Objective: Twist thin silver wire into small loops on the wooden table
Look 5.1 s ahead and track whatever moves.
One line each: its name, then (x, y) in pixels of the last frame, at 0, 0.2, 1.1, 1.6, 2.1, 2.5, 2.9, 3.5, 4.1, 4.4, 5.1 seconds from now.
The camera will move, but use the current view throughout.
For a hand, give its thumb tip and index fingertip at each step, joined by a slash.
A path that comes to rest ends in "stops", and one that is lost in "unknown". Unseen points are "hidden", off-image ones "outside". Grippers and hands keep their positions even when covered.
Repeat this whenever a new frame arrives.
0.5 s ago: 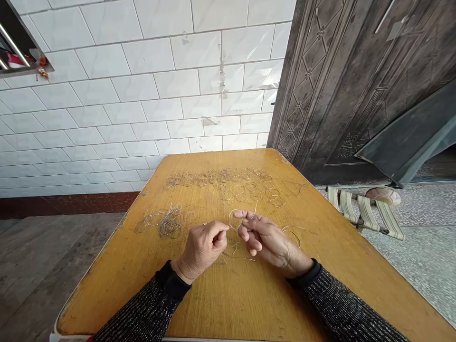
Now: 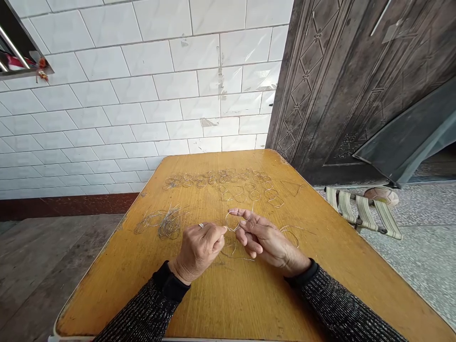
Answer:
thin silver wire: (232, 225) (232, 226) (227, 235) (245, 214) (248, 208) (261, 199) (261, 197) (258, 200) (252, 216) (240, 225) (233, 221)
left hand: (215, 231)/(224, 232) (221, 231)/(225, 231) (221, 226)/(225, 228) (218, 221)/(219, 225) (228, 230)/(228, 230) (233, 219)/(233, 219) (235, 222)/(234, 223) (222, 251)/(225, 236) (206, 240)/(215, 231) (234, 227)/(237, 226) (230, 222)/(229, 223)
right hand: (240, 221)/(232, 214) (241, 221)/(231, 213) (238, 239)/(224, 226) (252, 210)/(246, 208) (257, 206)/(251, 204) (271, 198)/(265, 196) (271, 198)/(265, 196) (267, 200)/(262, 198) (265, 215)/(253, 208) (255, 228)/(242, 218) (235, 219)/(235, 225)

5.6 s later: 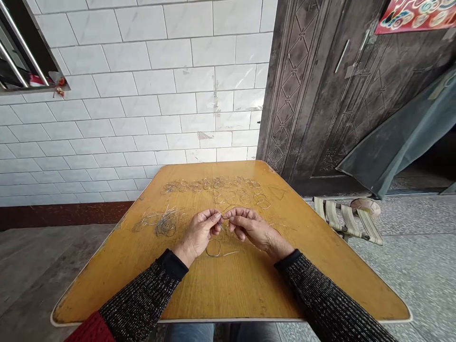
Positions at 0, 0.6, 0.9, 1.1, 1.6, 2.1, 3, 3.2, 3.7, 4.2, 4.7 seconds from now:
thin silver wire: (225, 219) (229, 219) (227, 219) (228, 220) (225, 226) (229, 227) (231, 223) (234, 229) (233, 228) (235, 229) (231, 225)
left hand: (223, 215)/(221, 219) (225, 220)/(226, 220) (225, 220)/(225, 222) (225, 223)/(224, 224) (224, 223)/(222, 226) (228, 227)/(227, 229) (225, 224)/(226, 226) (228, 229)/(229, 231) (229, 229)/(228, 234) (230, 227)/(231, 230) (222, 217)/(222, 216)
right hand: (230, 219)/(227, 220) (233, 216)/(231, 216) (231, 216)/(228, 218) (232, 221)/(229, 220) (230, 223)/(228, 226) (232, 224)/(230, 223) (238, 216)/(236, 211) (241, 213)/(240, 213) (243, 212)/(239, 210) (244, 209)/(242, 213) (240, 217)/(236, 220)

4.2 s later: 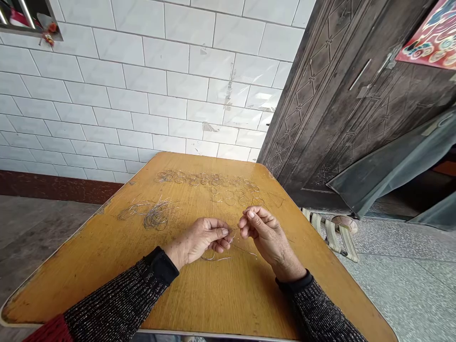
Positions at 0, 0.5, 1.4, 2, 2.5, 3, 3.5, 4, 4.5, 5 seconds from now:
thin silver wire: (235, 233) (232, 228) (231, 231) (232, 242) (231, 235) (230, 222) (226, 223) (226, 223) (235, 226) (235, 225)
left hand: (231, 230)/(230, 232) (222, 217)/(222, 216) (222, 219)/(220, 217) (230, 240)/(231, 235) (224, 223)/(227, 221) (224, 215)/(226, 218) (224, 215)/(224, 217) (224, 218)/(227, 218) (236, 237)/(235, 241) (235, 237)/(237, 237)
right hand: (249, 213)/(245, 216) (245, 221)/(239, 224) (252, 214)/(247, 225) (240, 238)/(244, 251) (238, 226)/(241, 239) (239, 217)/(233, 228) (230, 222)/(227, 233) (230, 222)/(229, 236) (238, 217)/(234, 220) (239, 215)/(241, 224)

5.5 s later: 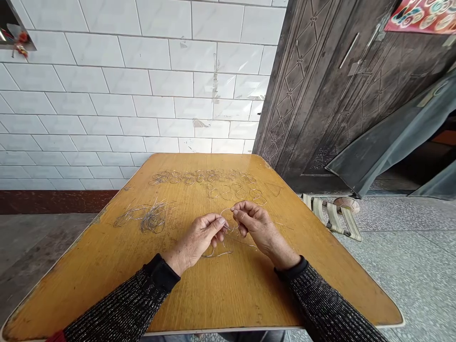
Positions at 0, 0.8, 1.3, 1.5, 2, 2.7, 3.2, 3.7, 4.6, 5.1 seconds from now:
thin silver wire: (228, 220) (228, 221) (227, 218) (227, 220) (229, 226) (225, 222) (218, 221) (221, 222) stops
left hand: (225, 219)/(229, 230) (227, 222)/(229, 224) (227, 227)/(224, 225) (226, 225)/(222, 223) (230, 230)/(225, 229) (220, 218)/(215, 216) (215, 212)/(208, 211) (218, 217)/(213, 215) (222, 220)/(216, 218) (222, 222)/(218, 221)
right hand: (233, 211)/(236, 215) (233, 211)/(237, 216) (235, 212)/(231, 209) (235, 211)/(227, 206) (233, 213)/(225, 210) (235, 210)/(229, 213) (228, 217)/(226, 223) (224, 221)/(222, 223) (231, 226)/(221, 226) (229, 226)/(220, 229)

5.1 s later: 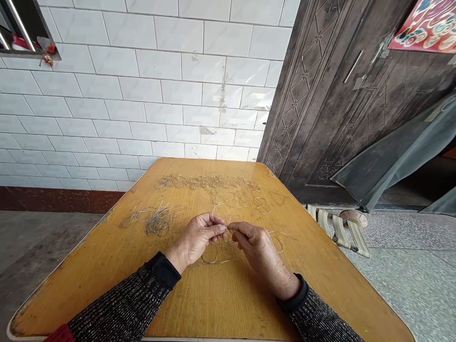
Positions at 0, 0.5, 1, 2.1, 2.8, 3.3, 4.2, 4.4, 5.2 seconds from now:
left hand: (228, 228)/(223, 226) (227, 232)/(224, 225) (226, 228)/(223, 222) (222, 228)/(219, 223) (223, 231)/(219, 225) (223, 233)/(219, 226) (226, 226)/(227, 228) (220, 219)/(223, 226) (216, 220)/(222, 219)
right hand: (233, 232)/(225, 235) (232, 227)/(230, 225) (228, 228)/(231, 227) unknown

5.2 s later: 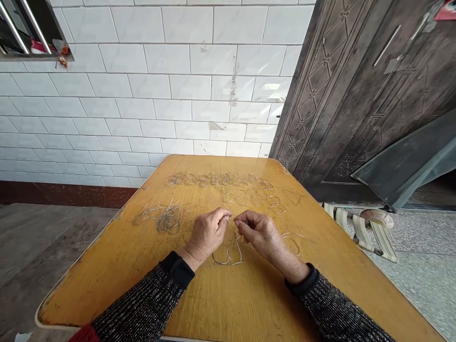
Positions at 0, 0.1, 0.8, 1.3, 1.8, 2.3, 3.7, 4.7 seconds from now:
thin silver wire: (234, 233) (234, 233) (241, 230) (240, 230) (242, 233) (239, 226) (238, 221) (233, 222)
left hand: (228, 219)/(233, 218) (229, 217)/(232, 214) (239, 231)/(237, 235) (240, 238)/(238, 240) (245, 234)/(241, 245) (243, 231)/(239, 235) (235, 221)/(233, 226) (234, 219)/(232, 226)
right hand: (236, 222)/(237, 230) (239, 220)/(238, 226) (242, 213)/(241, 220) (240, 218)/(240, 218) (239, 216)/(239, 219) (242, 211)/(243, 214) (244, 209)/(244, 207) (233, 220)/(235, 222)

